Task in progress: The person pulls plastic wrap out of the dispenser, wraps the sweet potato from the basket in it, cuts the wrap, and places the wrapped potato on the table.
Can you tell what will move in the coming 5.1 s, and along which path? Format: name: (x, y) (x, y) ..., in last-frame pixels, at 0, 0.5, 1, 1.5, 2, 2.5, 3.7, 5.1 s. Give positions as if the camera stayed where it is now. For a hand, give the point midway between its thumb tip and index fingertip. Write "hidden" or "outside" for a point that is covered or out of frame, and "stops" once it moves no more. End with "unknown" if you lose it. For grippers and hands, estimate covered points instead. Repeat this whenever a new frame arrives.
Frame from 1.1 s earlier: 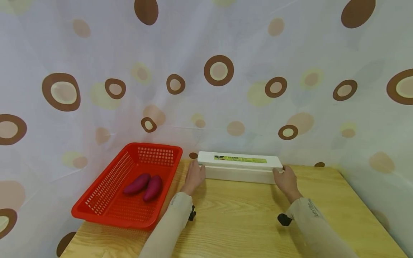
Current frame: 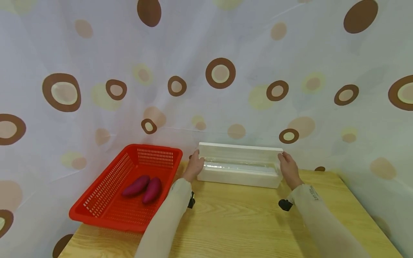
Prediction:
left hand: (206, 152) (206, 153) (208, 155) (211, 157) (212, 159) (214, 160) (218, 161) (221, 164)
right hand: (284, 151) (280, 153) (274, 157) (272, 162) (270, 164) (268, 166) (274, 159) (271, 163)

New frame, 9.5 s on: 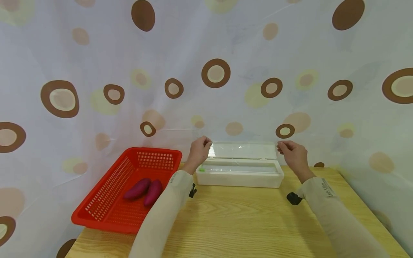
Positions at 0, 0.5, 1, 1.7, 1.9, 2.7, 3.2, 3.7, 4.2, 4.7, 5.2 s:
clear plastic wrap: (243, 153) (244, 152) (245, 150) (246, 148) (246, 150) (251, 184) (247, 201) (245, 204) (245, 205) stops
left hand: (216, 143) (216, 138) (216, 134) (215, 133) (215, 135) (217, 189) (219, 213) (215, 221) (214, 227) (211, 232) (208, 235)
right hand: (280, 142) (284, 139) (288, 135) (294, 133) (296, 136) (303, 182) (289, 209) (280, 222) (283, 227) (282, 233) (280, 232)

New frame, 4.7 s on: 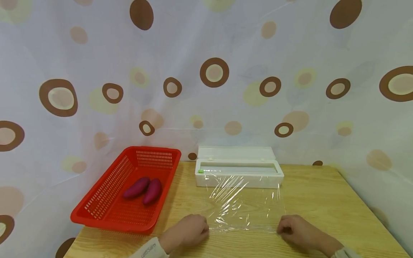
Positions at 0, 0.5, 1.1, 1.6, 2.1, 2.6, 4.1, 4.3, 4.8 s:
purple sweet potato: (153, 191) (153, 191) (153, 191) (153, 192) (152, 190) (158, 186) (222, 207) (234, 214) (247, 217)
left hand: (210, 231) (207, 233) (179, 178) (167, 180) (164, 184) (168, 183) (229, 200) (240, 208) (249, 213)

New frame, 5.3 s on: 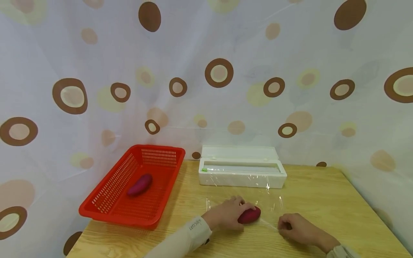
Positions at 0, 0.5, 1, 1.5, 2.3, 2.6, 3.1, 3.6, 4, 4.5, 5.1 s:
clear plastic wrap: (248, 198) (247, 194) (245, 192) (243, 188) (242, 184) (243, 183) (242, 182) stops
purple sweet potato: (248, 214) (249, 213) (246, 207) (243, 202) (242, 198) (242, 198) (241, 194) (241, 187) stops
left hand: (253, 214) (253, 211) (249, 205) (246, 201) (240, 198) (240, 197) (239, 191) (238, 184) (238, 184) (236, 186) (236, 188)
right hand: (280, 226) (280, 210) (271, 200) (251, 201) (249, 193) (249, 190) (251, 186) stops

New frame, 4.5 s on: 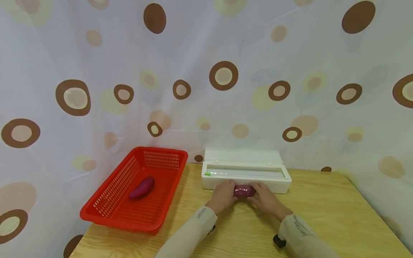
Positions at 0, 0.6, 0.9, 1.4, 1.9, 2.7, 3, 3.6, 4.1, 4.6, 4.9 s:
clear plastic wrap: (245, 183) (245, 183) (244, 184) (238, 185) (222, 190) (220, 191) stops
purple sweet potato: (243, 191) (242, 193) (242, 193) (238, 194) (231, 196) stops
left hand: (240, 190) (239, 192) (239, 190) (217, 183) (216, 180) (215, 180) (215, 179) (215, 179) (213, 180) (212, 180) (210, 174)
right hand: (251, 188) (251, 189) (252, 187) (246, 181) (219, 171) (214, 171) stops

